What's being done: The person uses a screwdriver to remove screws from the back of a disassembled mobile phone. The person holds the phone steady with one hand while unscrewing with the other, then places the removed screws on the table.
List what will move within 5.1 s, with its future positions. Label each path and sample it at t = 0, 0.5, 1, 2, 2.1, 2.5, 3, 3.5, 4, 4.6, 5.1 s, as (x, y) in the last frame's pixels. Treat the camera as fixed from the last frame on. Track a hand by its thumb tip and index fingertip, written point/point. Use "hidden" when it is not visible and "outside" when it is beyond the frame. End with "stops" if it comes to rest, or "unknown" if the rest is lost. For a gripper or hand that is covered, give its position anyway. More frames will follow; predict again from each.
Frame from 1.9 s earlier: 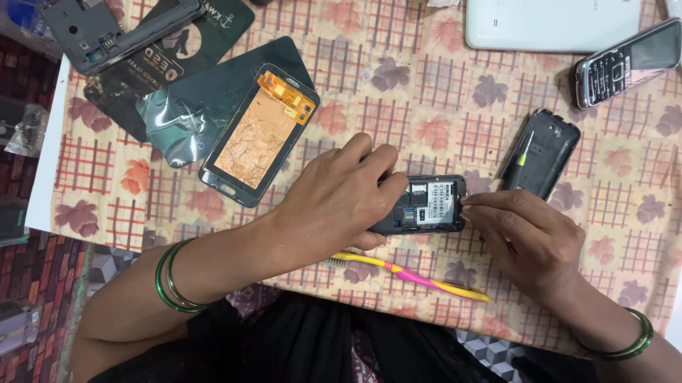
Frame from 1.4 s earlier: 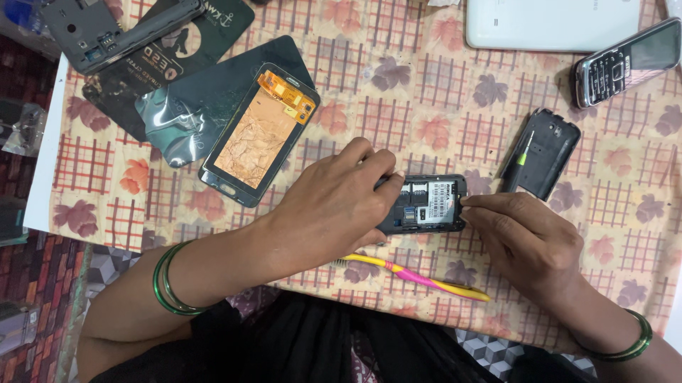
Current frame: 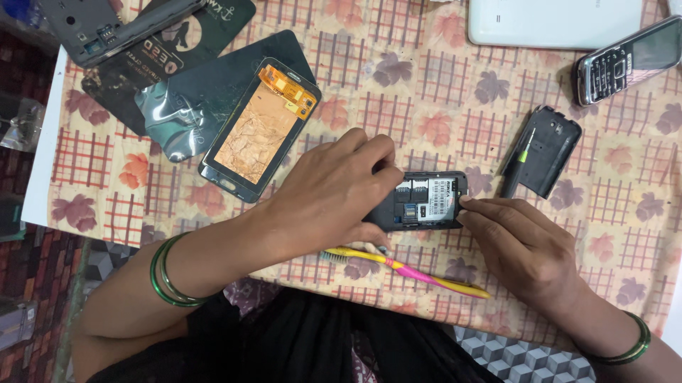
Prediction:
small black phone with open back: (420, 202) (422, 201) (442, 207) (430, 204) (430, 204) (430, 205) (432, 205) (430, 205) (428, 203) (429, 202) (434, 203)
left hand: (377, 250)/(388, 181) (375, 237)/(385, 185) (391, 199)/(401, 187) (372, 213)/(387, 188) (368, 212)/(385, 190) (356, 228)/(380, 190) (354, 232)/(379, 193) (366, 220)/(382, 191) (384, 231)/(388, 186) (377, 215)/(388, 180) (368, 222)/(382, 198)
right hand: (470, 219)/(466, 210) (471, 220)/(465, 210) (467, 221)/(466, 215) (467, 222)/(470, 216) (484, 204)/(482, 208) (484, 213)/(489, 198) (459, 233)/(466, 208) (469, 239)/(482, 205) (468, 236)/(474, 210) (468, 237)/(473, 210) (461, 236)/(468, 214)

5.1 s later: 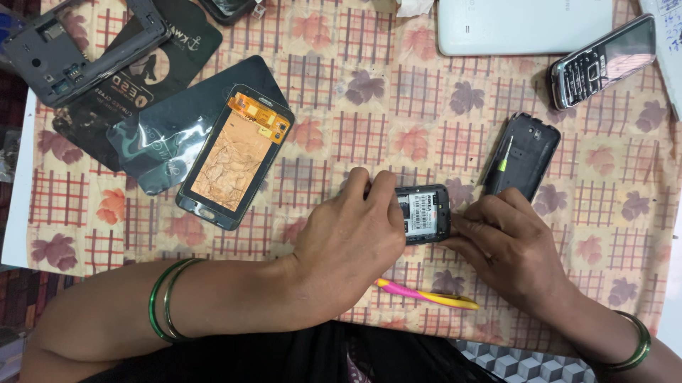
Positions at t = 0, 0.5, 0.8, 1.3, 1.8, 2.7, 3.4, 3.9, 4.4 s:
black and green screwdriver: (494, 186) (494, 186) (494, 186) (494, 186) (494, 186) (573, 191) (604, 190) (601, 240) (570, 173)
left hand: (353, 237)/(364, 212) (362, 229)/(370, 194) (356, 236)/(369, 208) (355, 234)/(367, 208) (359, 232)/(369, 213) (356, 233)/(368, 213) (342, 242)/(361, 215) stops
right hand: (447, 244)/(452, 222) (443, 257)/(450, 189) (437, 262)/(444, 190) (445, 257)/(448, 218) (444, 259)/(448, 216) (548, 221)/(560, 197) (644, 199)/(634, 194) (635, 244)/(622, 215) (544, 175)/(572, 155)

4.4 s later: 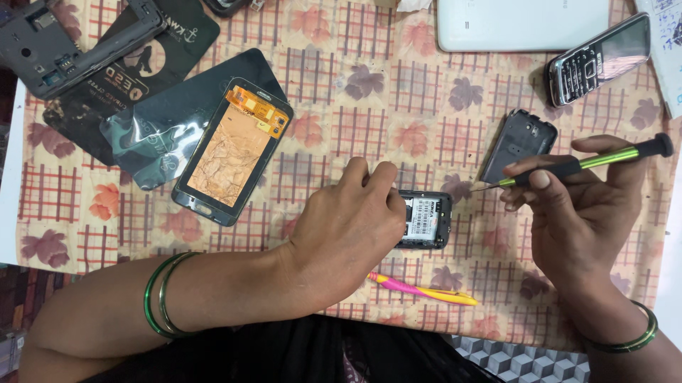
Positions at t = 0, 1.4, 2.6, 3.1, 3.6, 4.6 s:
black and green screwdriver: (570, 167) (533, 220) (506, 236) (515, 245) (511, 245) (525, 253)
right hand: (545, 169)/(572, 149) (518, 219)/(547, 198) (482, 237)/(519, 209) (486, 247)/(489, 236) (497, 250)/(499, 236) (481, 259)/(478, 250)

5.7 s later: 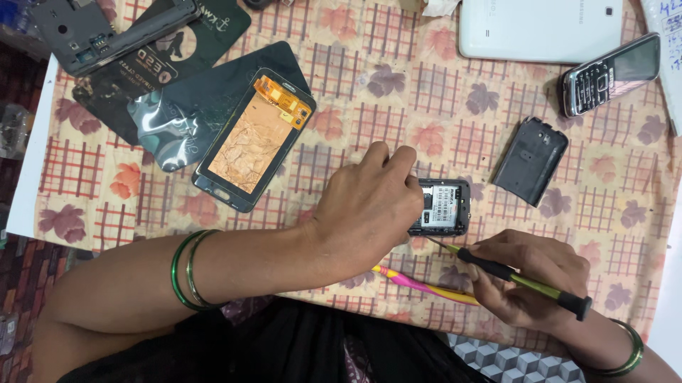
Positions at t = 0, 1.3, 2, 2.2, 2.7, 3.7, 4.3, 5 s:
black and green screwdriver: (505, 273) (495, 272) (483, 228) (483, 228) (485, 259) (485, 251) (494, 233) (490, 260)
right hand: (472, 265)/(482, 244) (449, 254)/(446, 250) (459, 235)/(456, 210) (461, 238)/(450, 219) (446, 266)/(468, 245) (463, 250)/(475, 232) (480, 237)/(470, 220) (492, 257)/(485, 242)

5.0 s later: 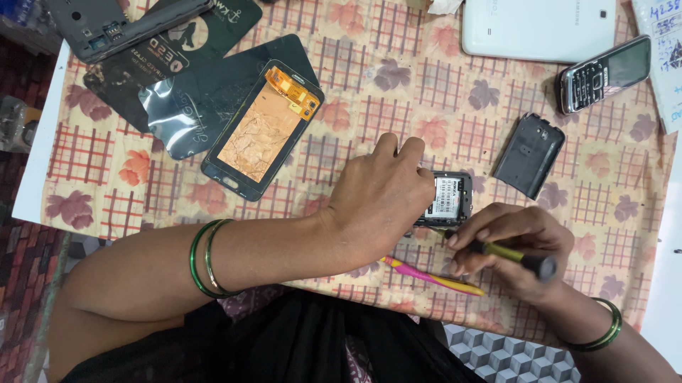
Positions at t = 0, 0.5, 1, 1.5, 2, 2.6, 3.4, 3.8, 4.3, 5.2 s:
black and green screwdriver: (491, 249) (499, 242) (496, 240) (501, 248) (570, 196) (511, 253) (498, 269) (487, 246) (491, 245) (479, 251)
left hand: (387, 206)/(392, 191) (385, 202)/(392, 190) (387, 206)/(392, 189) (388, 206)/(398, 183) (401, 237)/(410, 175) (395, 216)/(408, 173) (393, 216)/(406, 176) (392, 212)/(407, 176) (391, 203)/(404, 176) (392, 203)/(407, 173)
right hand: (494, 246)/(487, 232) (493, 240)/(494, 224) (491, 239)/(469, 223) (460, 256)/(484, 226) (553, 196)/(569, 180) (484, 259)/(505, 233) (452, 266)/(476, 245) (462, 237)/(452, 225) (464, 240)/(455, 229) (461, 246)/(447, 230)

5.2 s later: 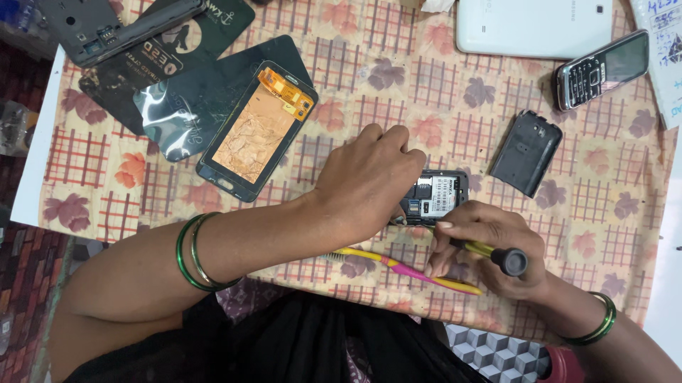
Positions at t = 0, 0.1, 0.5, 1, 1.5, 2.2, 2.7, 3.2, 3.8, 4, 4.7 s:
small black phone with open back: (429, 197) (429, 196) (429, 197) (429, 197) (426, 197) (414, 212) (406, 218) (400, 221) stops
black and green screwdriver: (475, 247) (475, 250) (484, 239) (482, 254) (570, 207) (584, 170) (575, 218) (576, 213) (519, 236) (513, 233) (505, 239)
left hand: (388, 202)/(403, 171) (388, 204)/(402, 172) (387, 201)/(402, 173) (386, 193)/(400, 171) (390, 218)/(403, 172) (378, 194)/(398, 184) (374, 192)/(408, 176) (374, 200)/(413, 189) (369, 200)/(413, 189) (365, 207)/(412, 191) (381, 200)/(411, 188)
right hand: (457, 242)/(443, 226) (453, 254)/(445, 239) (490, 242)/(460, 225) (472, 263)/(486, 239) (546, 219)/(565, 197) (566, 165)/(583, 160) (552, 217)/(578, 204) (561, 199)/(557, 197) (495, 237)/(494, 223) (489, 235)/(491, 220) (481, 236)/(482, 226)

